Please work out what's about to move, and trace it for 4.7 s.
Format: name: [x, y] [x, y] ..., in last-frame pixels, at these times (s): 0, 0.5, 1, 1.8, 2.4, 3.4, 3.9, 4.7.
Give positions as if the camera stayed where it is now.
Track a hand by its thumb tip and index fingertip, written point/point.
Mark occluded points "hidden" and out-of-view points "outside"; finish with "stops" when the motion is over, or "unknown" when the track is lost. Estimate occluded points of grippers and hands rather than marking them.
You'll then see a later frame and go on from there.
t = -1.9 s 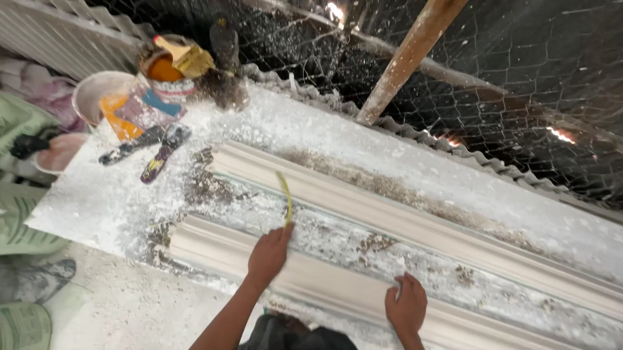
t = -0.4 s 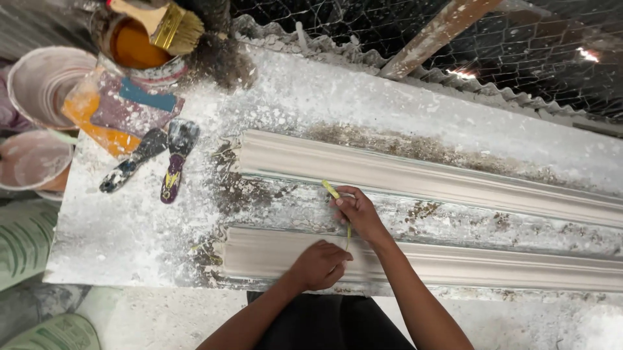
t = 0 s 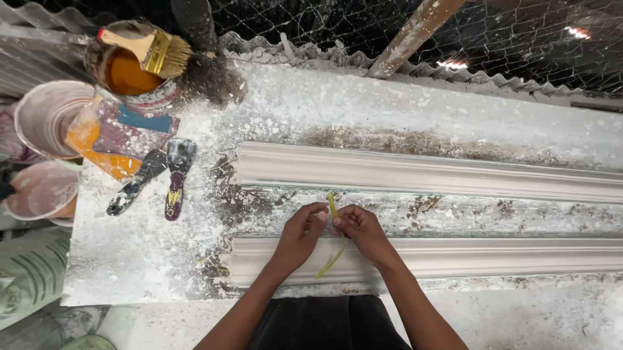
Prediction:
yellow plastic strip: [336, 216] [326, 224] [323, 222] [332, 232] [326, 226] [324, 256] [325, 255] [472, 238]
left hand: [322, 217]/[324, 207] [322, 217]/[323, 210] [326, 229]/[318, 212] [325, 223]/[325, 218] [321, 222]/[315, 218] [312, 226]/[312, 213] [315, 223]/[312, 217] [235, 211]/[234, 206]
right hand: [337, 221]/[336, 216] [327, 217]/[325, 215] [330, 227]/[329, 227] [333, 221]/[330, 221] [325, 223]/[328, 224] [323, 223]/[320, 221] [321, 220]/[318, 217] [506, 207]/[495, 207]

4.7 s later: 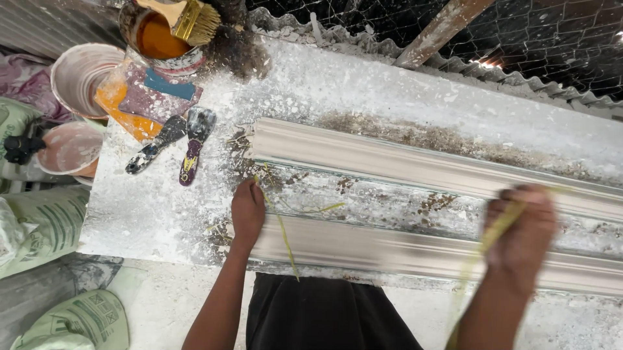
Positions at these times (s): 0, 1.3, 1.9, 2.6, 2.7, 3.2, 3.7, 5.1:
yellow plastic strip: [494, 233] [337, 192] [333, 194] [454, 221] [419, 233] [397, 231] [385, 245] [445, 202]
left hand: [255, 185]/[254, 180] [335, 200]/[333, 191] [329, 195]/[327, 191] [257, 178]/[242, 165] [265, 181]/[246, 167] [373, 251]/[383, 245] [373, 219]/[367, 223] [446, 212]/[437, 201]
right hand: [536, 205]/[524, 204] [340, 197]/[339, 195] [336, 202]/[336, 200] [492, 201]/[492, 212] [455, 201]/[455, 209] [413, 194]/[416, 205] [404, 217]/[398, 220] [447, 203]/[437, 205]

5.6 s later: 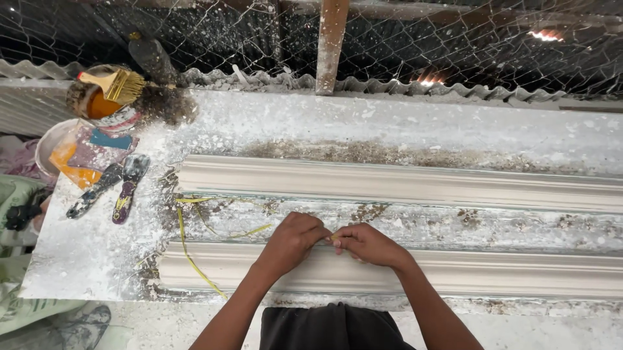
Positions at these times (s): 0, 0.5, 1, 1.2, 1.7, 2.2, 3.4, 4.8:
yellow plastic strip: [333, 237] [351, 221] [354, 199] [337, 208] [350, 241] [337, 229] [333, 224] [321, 223]
left hand: [316, 241]/[328, 236] [334, 230]/[338, 228] [341, 237]/[338, 235] [336, 243]/[337, 235] [340, 264]/[344, 263] [336, 234]/[341, 233] [326, 223]/[334, 223] [322, 225]/[324, 225]
right hand: [337, 241]/[333, 247] [337, 234]/[326, 236] [347, 216]/[338, 214] [340, 224]/[333, 223] [343, 258]/[337, 258] [336, 231]/[341, 234] [336, 226]/[340, 226] [324, 226]/[325, 223]

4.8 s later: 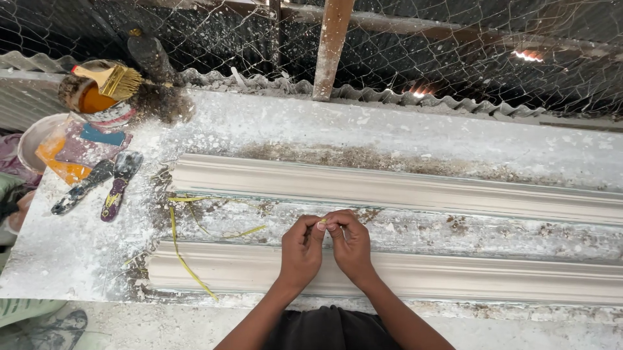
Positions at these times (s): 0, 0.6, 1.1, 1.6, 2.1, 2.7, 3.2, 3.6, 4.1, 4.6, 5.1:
yellow plastic strip: [323, 223] [326, 230] [333, 226] [340, 228] [339, 226] [333, 221] [345, 231] [331, 230] [337, 231] [323, 236] [315, 235]
left hand: [324, 224]/[326, 224] [333, 230]/[330, 228] [330, 238]/[326, 225] [336, 236]/[335, 247] [328, 236]/[334, 237] [331, 231]/[339, 226] [333, 235]/[349, 243] [332, 235]/[326, 236] [316, 230]/[330, 238] [321, 221]/[314, 223] [298, 232]/[292, 220]
right hand: [326, 225]/[326, 223] [335, 220]/[336, 220] [347, 214]/[345, 215] [350, 229]/[350, 235] [340, 225]/[335, 229] [360, 222]/[352, 227] [360, 217]/[358, 220] [356, 226]/[355, 229] [358, 219]/[357, 223] [334, 243]/[336, 245] [329, 227]/[329, 227]

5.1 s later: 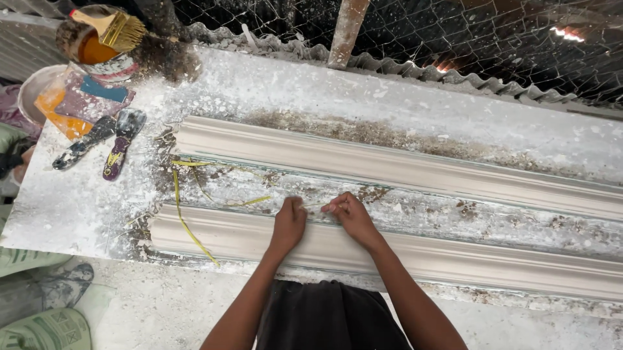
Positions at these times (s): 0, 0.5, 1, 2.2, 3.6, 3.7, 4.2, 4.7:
yellow plastic strip: [234, 204] [234, 204] [227, 190] [267, 174] [274, 175] [274, 172] [266, 164] [253, 178]
left hand: [298, 207]/[293, 194] [277, 198]/[277, 195] [255, 197]/[259, 190] [292, 188]/[296, 192] [279, 193]/[285, 191] [281, 197]/[284, 198] [281, 206]/[285, 201] [270, 228]/[274, 224]
right hand: [330, 204]/[331, 203] [328, 193]/[330, 190] [333, 199]/[332, 196] [307, 180]/[289, 180] [284, 196]/[276, 189] [287, 195]/[279, 187] [291, 193]/[286, 189] [294, 221]/[291, 223]

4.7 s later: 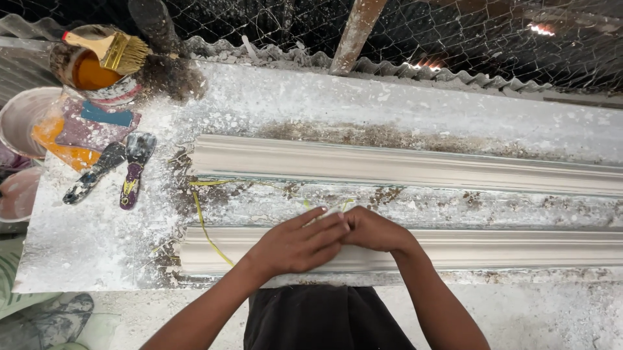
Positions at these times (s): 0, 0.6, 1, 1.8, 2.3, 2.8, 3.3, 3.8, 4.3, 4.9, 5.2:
yellow plastic strip: [336, 207] [329, 217] [329, 225] [338, 206] [333, 210] [329, 207] [330, 209] [326, 218] [335, 209] [333, 212] [345, 212]
left hand: [329, 248]/[333, 244] [319, 227]/[325, 221] [328, 212]/[332, 217] [331, 214]/[334, 207] [328, 215]/[334, 209] [323, 209]/[327, 209] [330, 209]/[330, 211] [332, 214]/[328, 216] [337, 217]/[333, 202] [326, 218]/[330, 227] [321, 209]/[319, 227]
right hand: [337, 236]/[333, 238] [326, 223]/[325, 220] [332, 220]/[332, 215] [343, 213]/[344, 210] [337, 209]/[333, 204] [330, 219]/[326, 205] [333, 211]/[334, 210] [337, 209]/[337, 207] [341, 208]/[341, 207] [338, 216]/[333, 223] [369, 214]/[368, 225]

